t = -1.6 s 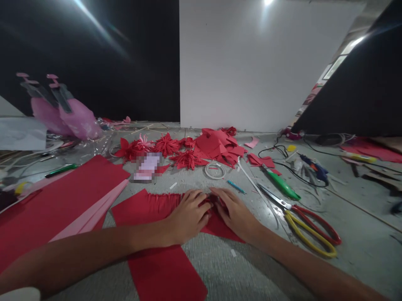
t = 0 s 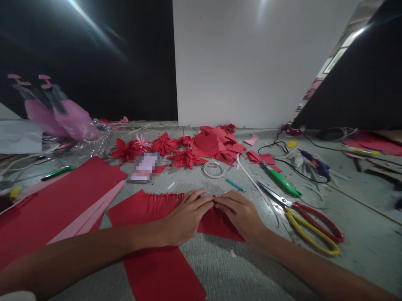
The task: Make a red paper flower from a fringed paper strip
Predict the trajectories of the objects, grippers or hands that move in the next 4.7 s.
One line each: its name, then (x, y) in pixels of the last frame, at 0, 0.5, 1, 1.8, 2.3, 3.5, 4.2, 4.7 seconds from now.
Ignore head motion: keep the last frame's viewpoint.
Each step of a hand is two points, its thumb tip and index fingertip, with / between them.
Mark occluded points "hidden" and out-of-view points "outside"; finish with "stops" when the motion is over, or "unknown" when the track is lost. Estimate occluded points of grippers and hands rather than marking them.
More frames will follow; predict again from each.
left hand: (195, 218)/(216, 205) (197, 218)/(216, 206) (198, 219)/(216, 208) (198, 217)/(217, 207) (197, 219)/(216, 207) (195, 213)/(207, 215) (208, 219)/(216, 216) (208, 220)/(215, 217)
right hand: (219, 203)/(211, 202) (218, 203)/(213, 203) (219, 203)/(212, 201) (219, 202)/(211, 203) (218, 203)/(211, 202) (218, 205)/(212, 207) (221, 201)/(211, 189) (222, 198)/(217, 192)

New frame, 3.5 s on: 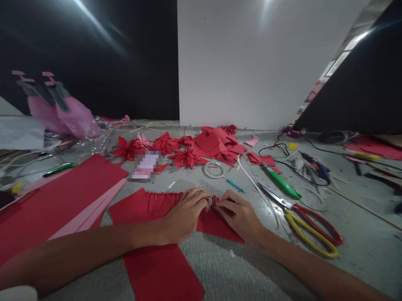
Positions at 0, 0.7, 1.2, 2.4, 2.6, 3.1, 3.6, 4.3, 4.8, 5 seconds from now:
left hand: (195, 212)/(207, 214) (209, 219)/(216, 216) (208, 219)/(215, 217) (201, 215)/(218, 205) (200, 217)/(218, 206) (198, 218)/(218, 208) (199, 220)/(218, 208) (200, 220)/(218, 208) (199, 218)/(216, 210) (199, 218)/(216, 209)
right hand: (218, 205)/(212, 207) (221, 201)/(212, 189) (222, 199)/(217, 192) (221, 202)/(212, 199) (221, 202)/(213, 202) (222, 204)/(215, 200) (224, 205)/(215, 202) stops

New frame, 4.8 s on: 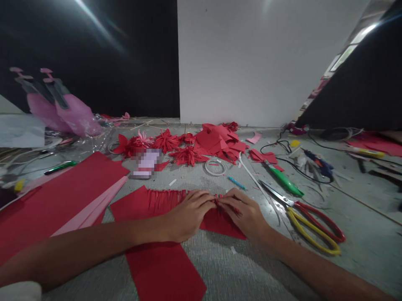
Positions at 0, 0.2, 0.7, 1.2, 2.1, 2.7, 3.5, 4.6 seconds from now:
right hand: (223, 202)/(216, 202) (223, 202)/(215, 202) (223, 204)/(215, 202) (223, 203)/(216, 200) (223, 203)/(218, 204) (223, 204)/(221, 207) (225, 200)/(217, 185) (226, 198)/(217, 186)

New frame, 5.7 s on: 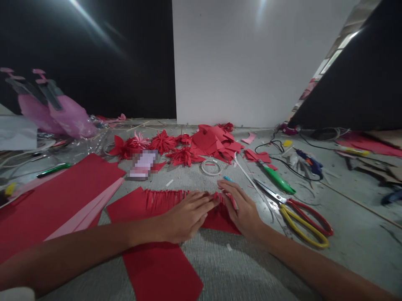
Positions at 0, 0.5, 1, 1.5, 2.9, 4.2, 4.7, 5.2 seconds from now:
left hand: (207, 216)/(218, 203) (208, 218)/(220, 208) (207, 217)/(217, 207) (205, 216)/(217, 207) (196, 215)/(215, 205) (195, 218)/(216, 206) stops
right hand: (225, 197)/(218, 186) (219, 203)/(211, 195) (220, 202)/(214, 201) (219, 203)/(212, 195) (220, 200)/(212, 200) (221, 201)/(211, 199) (219, 201)/(213, 201) (218, 202)/(208, 198)

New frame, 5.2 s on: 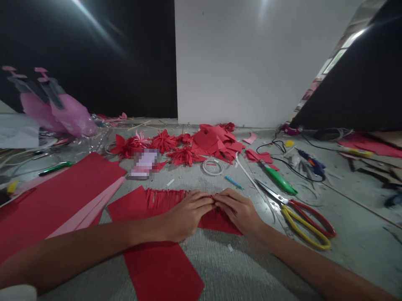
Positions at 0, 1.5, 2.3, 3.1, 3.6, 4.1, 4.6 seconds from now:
left hand: (200, 218)/(216, 208) (197, 210)/(209, 211) (197, 210)/(211, 209) (199, 215)/(218, 208) stops

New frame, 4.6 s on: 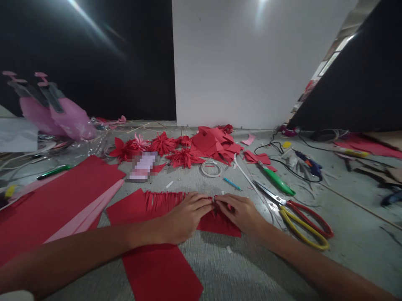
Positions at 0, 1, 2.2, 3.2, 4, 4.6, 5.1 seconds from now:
left hand: (197, 219)/(216, 208) (198, 218)/(215, 209) (198, 215)/(213, 214) (200, 220)/(216, 215) (207, 222)/(225, 213) (202, 220)/(221, 205) (198, 218)/(216, 204)
right hand: (219, 203)/(211, 200) (218, 203)/(213, 203) (222, 197)/(216, 191) (220, 199)/(214, 196) (224, 194)/(220, 197) (225, 198)/(217, 198) (220, 204)/(212, 201)

